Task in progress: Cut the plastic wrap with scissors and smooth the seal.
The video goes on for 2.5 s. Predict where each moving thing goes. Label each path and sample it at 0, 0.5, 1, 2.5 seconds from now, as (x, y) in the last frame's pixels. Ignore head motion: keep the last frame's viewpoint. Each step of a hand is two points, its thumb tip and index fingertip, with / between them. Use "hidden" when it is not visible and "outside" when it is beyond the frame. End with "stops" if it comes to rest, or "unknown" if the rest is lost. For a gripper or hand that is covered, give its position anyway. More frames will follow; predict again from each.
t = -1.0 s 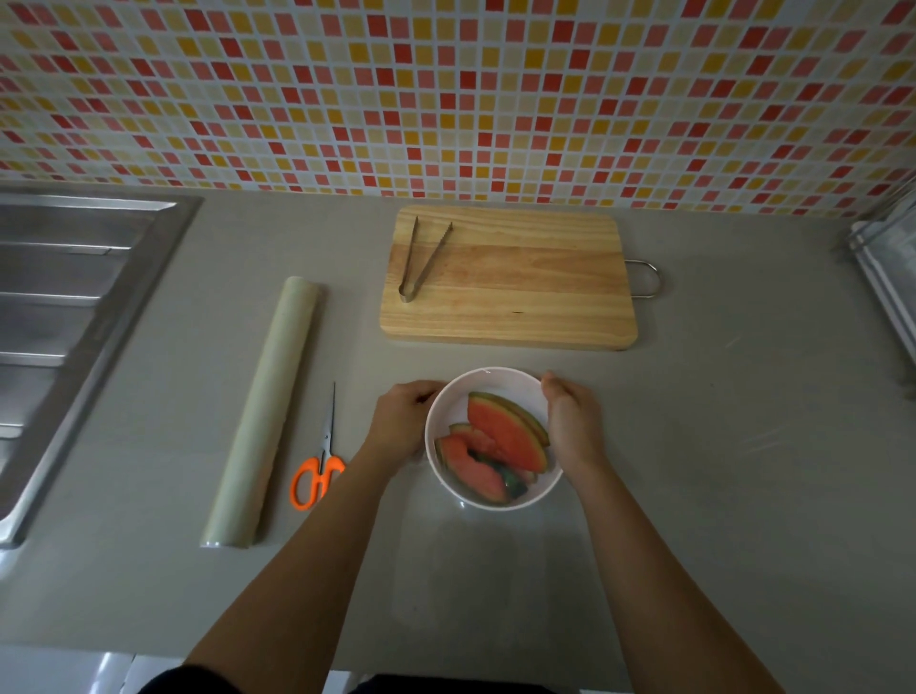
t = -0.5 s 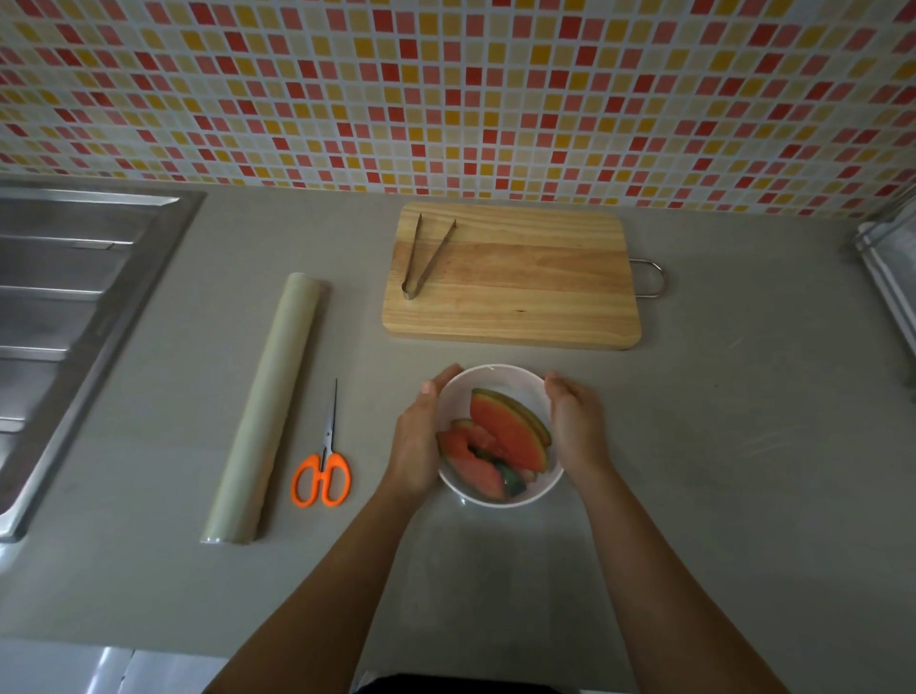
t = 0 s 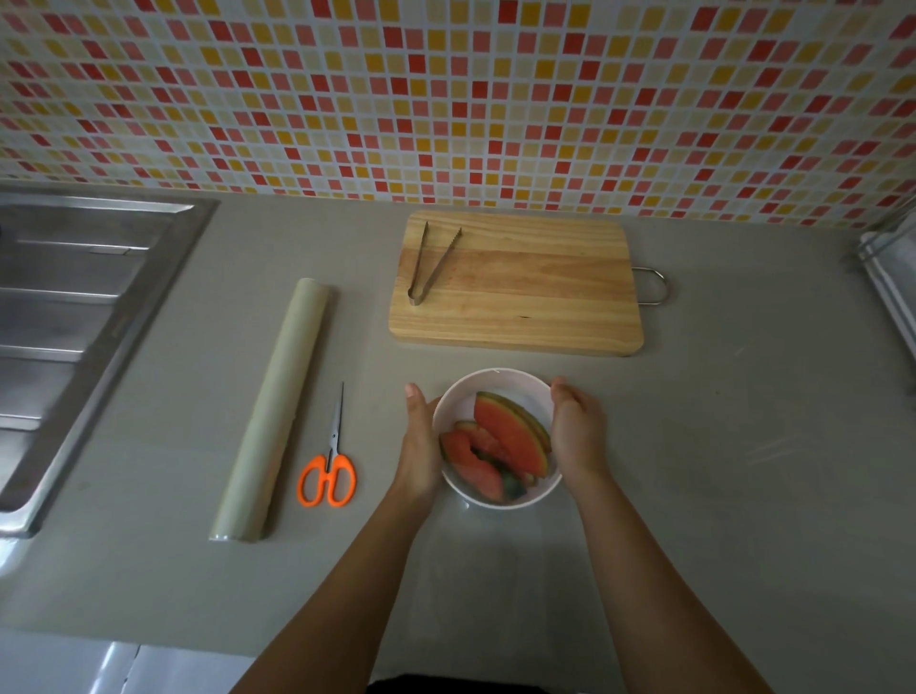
left hand: (410, 384)/(477, 394) (421, 396)/(480, 407) (398, 397)/(406, 383) (388, 400)/(433, 402)
right hand: (560, 383)/(539, 407) (565, 385)/(543, 404) (566, 392)/(540, 405) (556, 489)/(569, 400)

